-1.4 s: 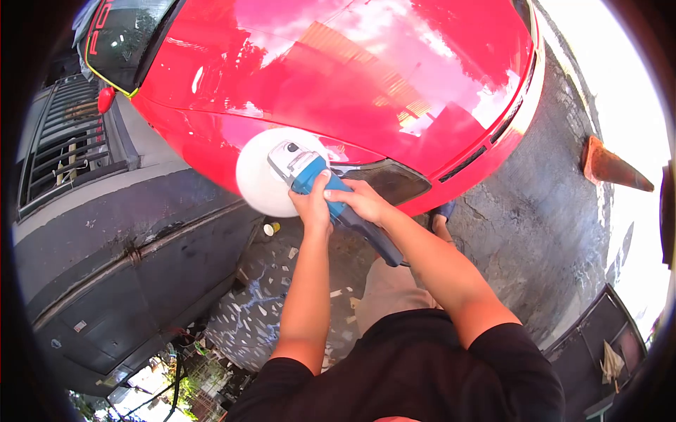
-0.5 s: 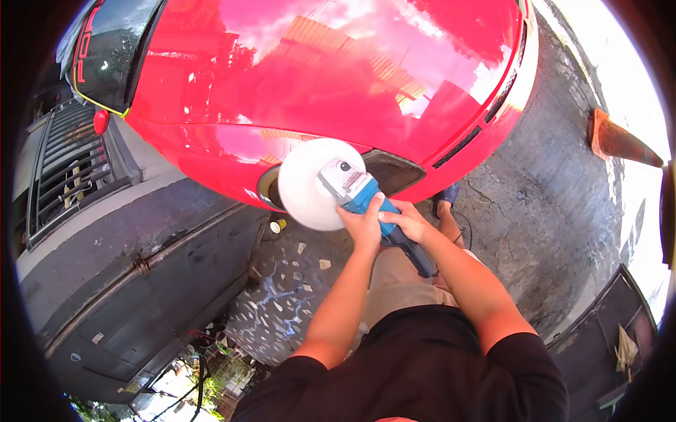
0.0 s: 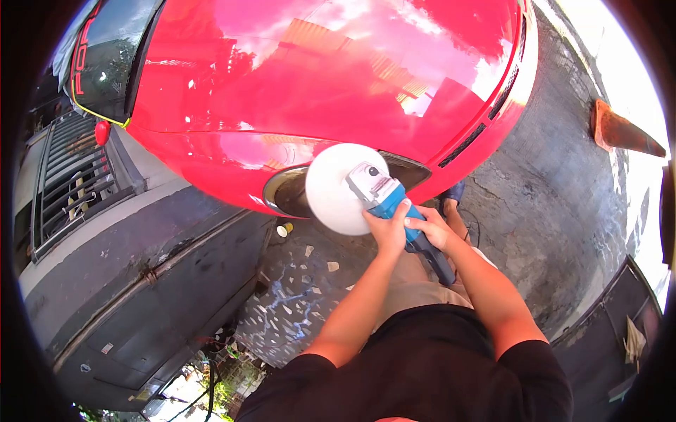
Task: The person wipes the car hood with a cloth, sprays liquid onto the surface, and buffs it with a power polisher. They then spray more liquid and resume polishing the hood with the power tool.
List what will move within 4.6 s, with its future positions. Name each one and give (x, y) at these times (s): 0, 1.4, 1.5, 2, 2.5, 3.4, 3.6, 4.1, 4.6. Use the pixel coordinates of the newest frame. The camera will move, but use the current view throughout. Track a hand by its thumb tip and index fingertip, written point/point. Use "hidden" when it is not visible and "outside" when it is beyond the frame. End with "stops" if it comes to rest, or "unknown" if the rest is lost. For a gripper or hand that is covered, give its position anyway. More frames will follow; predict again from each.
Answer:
blue power polisher with white pad: (379, 193) (382, 189) (378, 187) (314, 179) (331, 185) (366, 193) (398, 196) (299, 173) (411, 198)
left hand: (404, 200)/(378, 199) (400, 194)/(379, 196) (398, 192)/(375, 193) (331, 178)/(324, 177) (351, 185)/(332, 187) (380, 200)/(369, 193) (415, 209)/(396, 199) (312, 180)/(305, 172) (421, 222)/(400, 199)
right hand: (405, 221)/(399, 215) (408, 211)/(402, 215) (405, 212)/(398, 215) (342, 198)/(342, 200) (359, 206)/(359, 204) (391, 223)/(394, 207) (416, 232)/(417, 211) (318, 205)/(326, 188) (405, 231)/(400, 219)

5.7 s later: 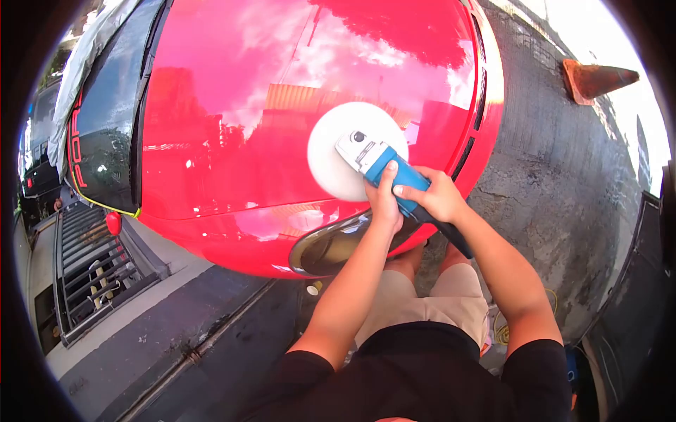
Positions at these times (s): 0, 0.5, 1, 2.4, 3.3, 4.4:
blue power polisher with white pad: (373, 158) (356, 117) (326, 214) (347, 142) (347, 113) (410, 79)
left hand: (392, 163)/(384, 158) (374, 115)/(366, 117) (339, 219)/(339, 210) (367, 129)/(349, 146) (365, 103)/(354, 110) (435, 78)/(409, 90)
right hand: (398, 192)/(408, 176) (383, 140)/(391, 148) (369, 250)/(373, 210) (423, 191)/(415, 159) (426, 137)/(422, 125) (474, 144)/(468, 126)

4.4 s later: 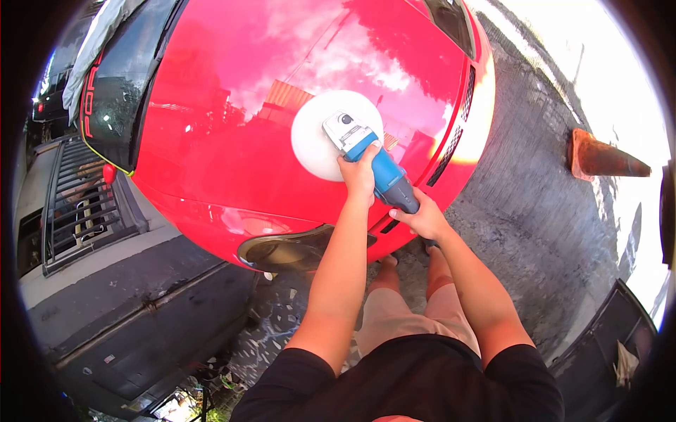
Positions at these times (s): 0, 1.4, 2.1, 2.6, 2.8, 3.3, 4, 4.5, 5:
blue power polisher with white pad: (354, 138) (351, 142) (295, 225) (349, 163) (376, 139) (323, 208) (375, 157) (361, 194) (323, 245)
left hand: (375, 143)/(356, 145) (380, 147)/(347, 152) (309, 223)/(305, 223) (370, 165)/(350, 167) (399, 146)/(369, 145) (339, 209)/(321, 210) (398, 163)/(375, 160) (381, 202)/(357, 198) (338, 242)/(328, 236)
right hand: (390, 213)/(403, 190) (381, 217)/(389, 213) (353, 266)/(358, 235) (388, 227)/(396, 212) (398, 209)/(407, 208) (367, 257)/(373, 244) (407, 223)/(414, 218) (391, 253)/(402, 253) (377, 273)/(386, 259)

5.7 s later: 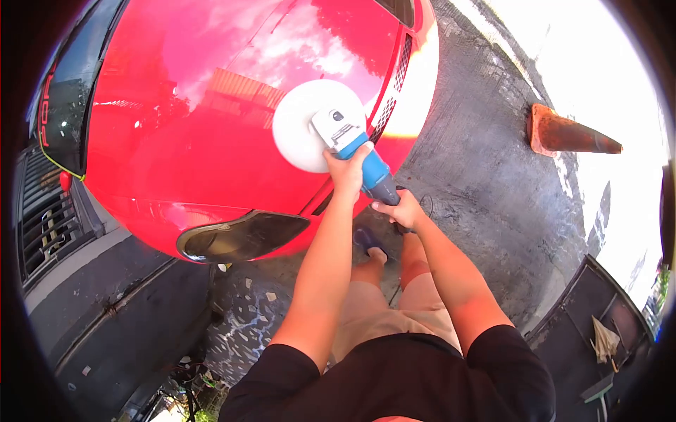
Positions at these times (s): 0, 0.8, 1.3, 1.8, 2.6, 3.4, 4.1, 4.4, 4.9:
blue power polisher with white pad: (344, 137) (276, 230) (340, 171) (360, 166) (312, 224) (312, 195) (323, 141) (295, 186) (258, 220)
left hand: (368, 144)/(342, 141) (290, 231)/(277, 224) (363, 173)/(337, 168) (378, 172)/(352, 168) (327, 232)/(308, 223) (328, 197)/(311, 198) (341, 148)/(311, 150) (299, 195)/(283, 191) (261, 222)/(256, 219)
right hand: (372, 206)/(380, 207) (328, 264)/(338, 251) (380, 224)/(391, 221) (374, 232)/(381, 234) (342, 273)/(351, 268) (351, 251)/(361, 250) (350, 211)/(357, 213) (326, 247)/(334, 241) (271, 241)/(273, 217)

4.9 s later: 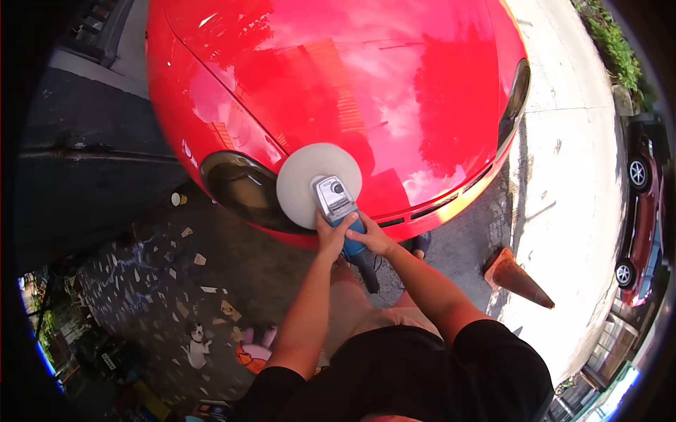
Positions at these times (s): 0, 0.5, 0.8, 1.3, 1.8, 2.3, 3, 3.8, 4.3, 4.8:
blue power polisher with white pad: (339, 208) (419, 179) (436, 157) (374, 175) (335, 171) (430, 141) (439, 187) (432, 155) (330, 138) (348, 185)
left hand: (352, 214)/(333, 205) (437, 183)/(414, 179) (453, 166)/(437, 160) (390, 180)/(378, 175) (352, 171)/(341, 168) (448, 150)/(435, 148) (454, 199)/(437, 189) (449, 167)/(421, 157) (339, 140)/(347, 137) (351, 187)/(362, 172)
right hand: (345, 234)/(346, 213) (426, 209)/(418, 194) (442, 186)/(432, 180) (382, 204)/(376, 195) (346, 197)/(343, 185) (433, 166)/(422, 163) (438, 210)/(428, 205) (435, 179)/(426, 178) (345, 168)/(359, 143) (369, 210)/(370, 166)

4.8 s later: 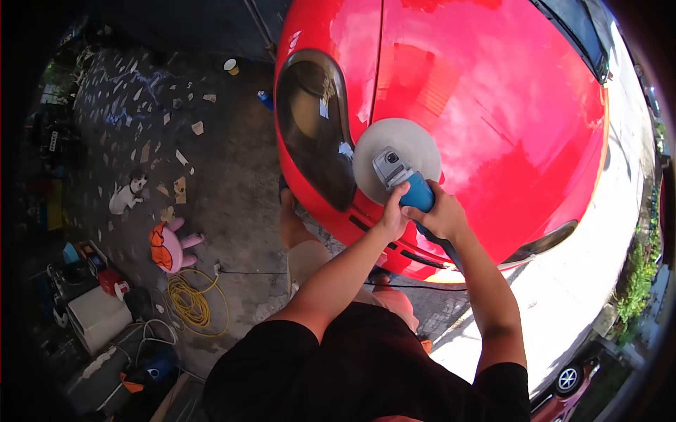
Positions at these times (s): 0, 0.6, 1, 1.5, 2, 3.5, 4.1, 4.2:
blue power polisher with white pad: (401, 179) (411, 196) (436, 161) (406, 244) (455, 163) (418, 260) (480, 202) (490, 186)
left hand: (404, 183)/(417, 181) (417, 204)/(426, 199) (446, 166)/(446, 163) (411, 251)/(417, 245) (462, 172)/(465, 175) (423, 271)/(423, 263) (488, 215)/(483, 209) (497, 198)/(491, 196)
right hand: (405, 213)/(430, 183) (417, 233)/(440, 200) (440, 193)/(456, 172) (411, 275)/(431, 247) (456, 197)/(470, 180) (417, 289)/(434, 267) (477, 232)/(484, 219) (486, 215)/(490, 204)

